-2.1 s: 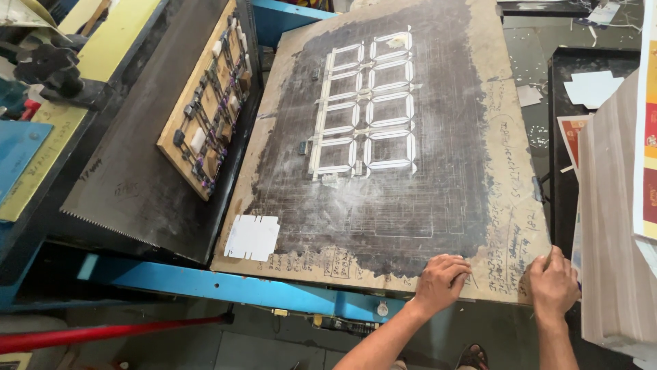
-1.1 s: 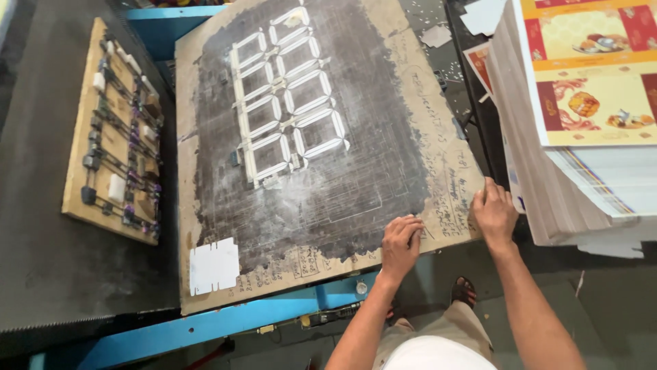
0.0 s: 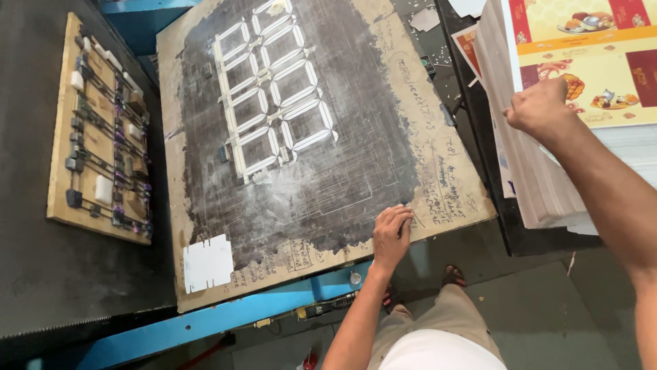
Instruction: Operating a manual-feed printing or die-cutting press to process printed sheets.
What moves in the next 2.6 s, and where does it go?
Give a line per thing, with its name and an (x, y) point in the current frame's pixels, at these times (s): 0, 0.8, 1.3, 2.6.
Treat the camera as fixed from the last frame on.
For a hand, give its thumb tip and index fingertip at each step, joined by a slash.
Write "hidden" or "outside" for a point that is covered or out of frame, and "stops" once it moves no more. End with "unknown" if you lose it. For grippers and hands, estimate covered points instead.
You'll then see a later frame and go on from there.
yellow and red printed sheet: (590, 41) (612, 25) (632, 25) (489, 49)
left hand: (409, 219)/(410, 215) (484, 172)/(483, 159) (553, 148)/(534, 124) (389, 127)/(391, 127)
right hand: (508, 110)/(524, 108) (514, 109)/(526, 119) (529, 109)/(528, 118) (566, 99)/(565, 106)

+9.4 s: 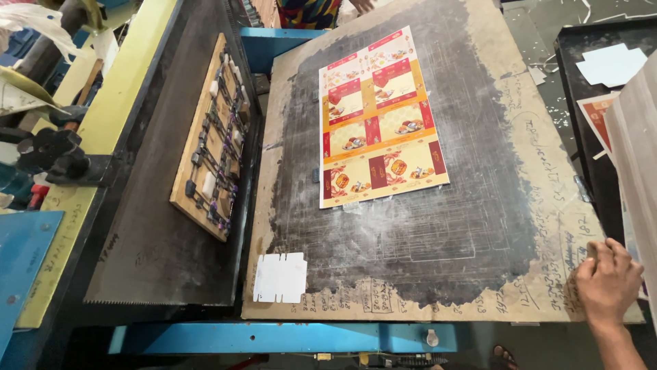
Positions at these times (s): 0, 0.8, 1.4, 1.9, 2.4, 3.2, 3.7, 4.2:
yellow and red printed sheet: hidden outside outside outside outside outside (473, 54) (381, 122)
right hand: (597, 267)/(598, 256) (638, 212)/(643, 220) outside outside outside unknown

